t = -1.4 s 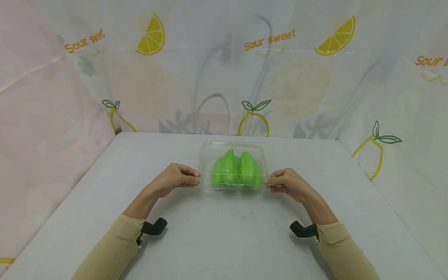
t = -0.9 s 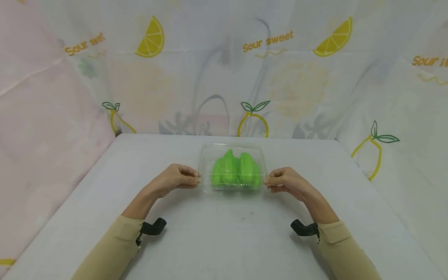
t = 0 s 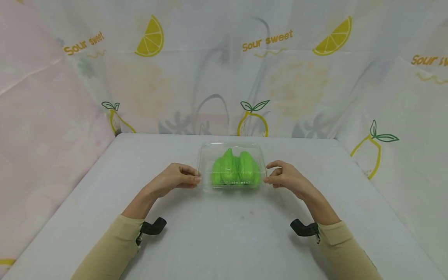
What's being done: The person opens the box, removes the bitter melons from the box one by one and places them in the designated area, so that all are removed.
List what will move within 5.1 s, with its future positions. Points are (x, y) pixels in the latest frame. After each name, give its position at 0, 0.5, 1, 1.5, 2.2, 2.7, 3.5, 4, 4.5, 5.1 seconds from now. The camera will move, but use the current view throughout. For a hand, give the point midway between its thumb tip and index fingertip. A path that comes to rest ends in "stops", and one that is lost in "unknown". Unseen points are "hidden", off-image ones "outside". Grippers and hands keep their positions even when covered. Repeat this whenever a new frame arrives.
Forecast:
left hand: (196, 179) (194, 178) (193, 181) (194, 172) (192, 167) (194, 171) (194, 172) stops
right hand: (262, 174) (262, 170) (262, 171) (263, 172) (264, 167) (266, 160) (269, 149) (266, 146) (266, 143) (263, 141)

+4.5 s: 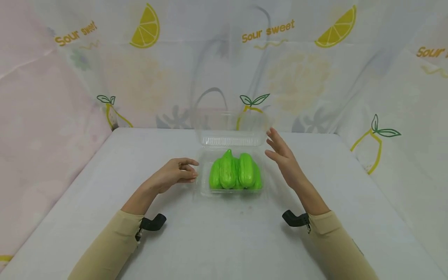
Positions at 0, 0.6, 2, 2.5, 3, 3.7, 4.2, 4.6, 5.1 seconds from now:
right hand: (266, 139) (263, 136) (256, 138) (256, 141) (256, 142) (256, 144) (257, 146) (257, 147) (260, 148)

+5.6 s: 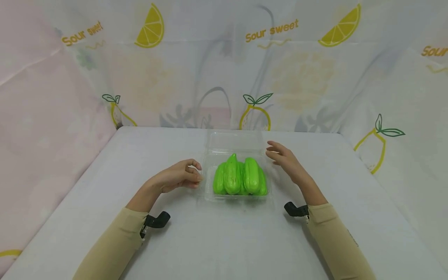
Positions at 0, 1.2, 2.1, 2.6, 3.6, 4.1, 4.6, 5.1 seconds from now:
green bitter melon: (251, 175) (251, 175) (251, 175) (252, 175) (256, 167) (264, 151) (272, 145) (275, 150)
right hand: (264, 146) (257, 147) (242, 165) (241, 171) (250, 163) (260, 147) (269, 142) (271, 146)

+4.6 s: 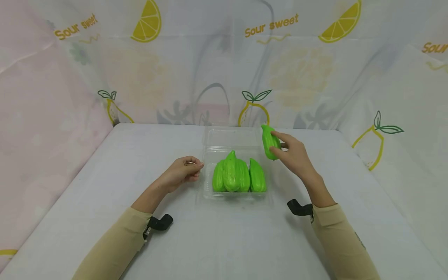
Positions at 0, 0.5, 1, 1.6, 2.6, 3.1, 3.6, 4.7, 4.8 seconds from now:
green bitter melon: (271, 142) (274, 147) (273, 152) stops
right hand: (268, 139) (270, 144) (269, 149) (268, 149) (268, 144) (257, 145) (240, 154) (223, 172) (222, 172)

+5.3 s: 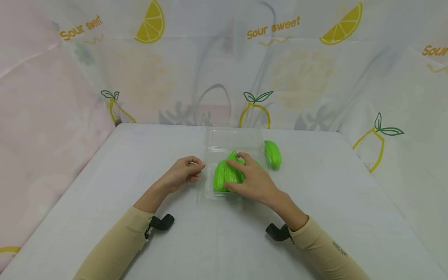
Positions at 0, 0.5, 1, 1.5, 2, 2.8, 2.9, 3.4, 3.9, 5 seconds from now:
green bitter melon: (233, 171) (233, 167) (235, 163) (238, 159) (246, 154) (263, 143) (266, 142) (276, 141) (285, 142) (287, 152)
right hand: (222, 174) (227, 172) (231, 169) (235, 165) (243, 158) (260, 146) (263, 145) (273, 143) (282, 143) (285, 152)

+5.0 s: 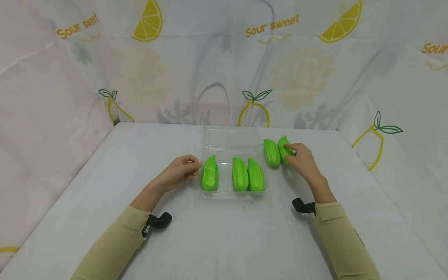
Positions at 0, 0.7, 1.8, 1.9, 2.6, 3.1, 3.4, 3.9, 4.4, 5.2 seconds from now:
green bitter melon: (255, 175) (255, 175) (255, 175) (255, 175) (255, 175) (255, 175) (255, 175) (253, 177) (250, 174) (247, 170)
right hand: (284, 150) (283, 151) (283, 144) (281, 143) (270, 143) (253, 155) (247, 163) (246, 171) (242, 179) (241, 174)

